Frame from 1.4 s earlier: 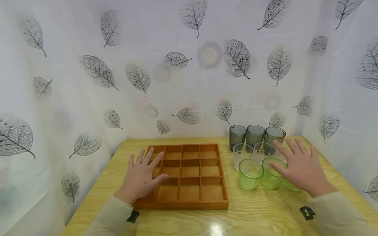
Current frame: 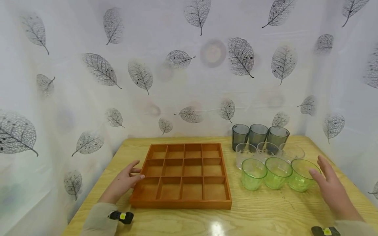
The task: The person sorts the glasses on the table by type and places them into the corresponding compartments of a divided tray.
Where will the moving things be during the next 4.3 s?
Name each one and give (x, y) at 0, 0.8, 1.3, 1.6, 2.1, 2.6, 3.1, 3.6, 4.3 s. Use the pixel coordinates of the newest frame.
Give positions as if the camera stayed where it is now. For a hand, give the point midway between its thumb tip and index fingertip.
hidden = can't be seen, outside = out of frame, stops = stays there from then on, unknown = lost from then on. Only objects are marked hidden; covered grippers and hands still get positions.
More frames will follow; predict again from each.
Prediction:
green glass: (303, 176) (303, 176) (302, 175) (302, 174) (303, 176) (306, 176) (314, 166) (295, 158) (247, 153)
right hand: (317, 162) (311, 168) (308, 169) (306, 169) (305, 171) (307, 171) (315, 161) (298, 153) (249, 145)

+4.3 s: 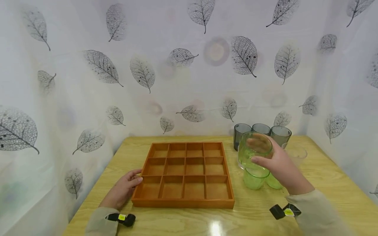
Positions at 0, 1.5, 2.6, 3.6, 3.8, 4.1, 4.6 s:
green glass: (255, 151) (197, 135) (180, 143) (176, 146) stops
right hand: (253, 145) (194, 129) (178, 139) (177, 145) (178, 144) (178, 144) (182, 137)

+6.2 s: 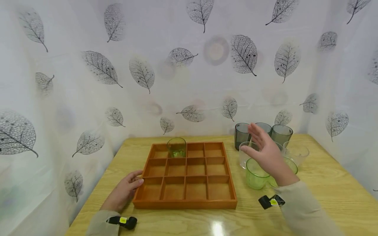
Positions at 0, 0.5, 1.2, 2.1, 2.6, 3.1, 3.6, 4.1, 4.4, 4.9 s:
green glass: (286, 170) (286, 170) (286, 170) (283, 171) (283, 171) (283, 172) (284, 173) (285, 172) (290, 168) (292, 160)
right hand: (246, 134) (277, 144) (294, 156) (286, 166) (283, 166) (280, 168) (280, 169) (282, 169) (287, 165) (290, 155)

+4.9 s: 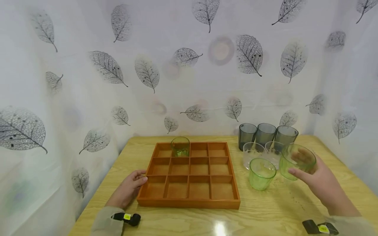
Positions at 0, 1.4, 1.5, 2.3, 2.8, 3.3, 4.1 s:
green glass: (297, 162) (238, 145) (233, 145) (212, 139) (203, 139) (202, 143) (200, 146)
right hand: (295, 157) (236, 141) (233, 140) (209, 133) (201, 133) (201, 140) (201, 143)

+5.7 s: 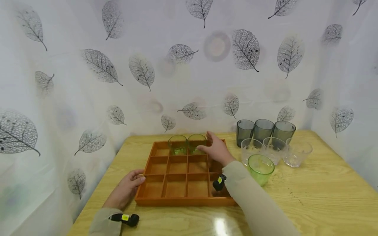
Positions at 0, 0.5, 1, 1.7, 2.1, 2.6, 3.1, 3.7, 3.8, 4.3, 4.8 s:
green glass: (260, 169) (260, 169) (260, 169) (260, 169) (260, 169) (260, 169) (260, 171) (259, 172) (259, 172) (255, 168) (248, 156)
right hand: (202, 139) (208, 134) (226, 135) (266, 150) (266, 158) (263, 164) (262, 164) (257, 166) (256, 166) (253, 161) (248, 149)

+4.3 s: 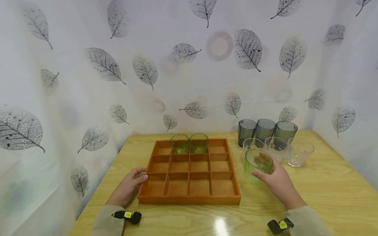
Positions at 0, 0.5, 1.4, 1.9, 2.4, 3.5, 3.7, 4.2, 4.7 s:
green glass: (258, 166) (251, 154) (234, 137) (224, 132) (219, 139) (219, 143) stops
right hand: (255, 160) (250, 148) (234, 131) (224, 126) (220, 133) (220, 139) (220, 139) (222, 134) (231, 129)

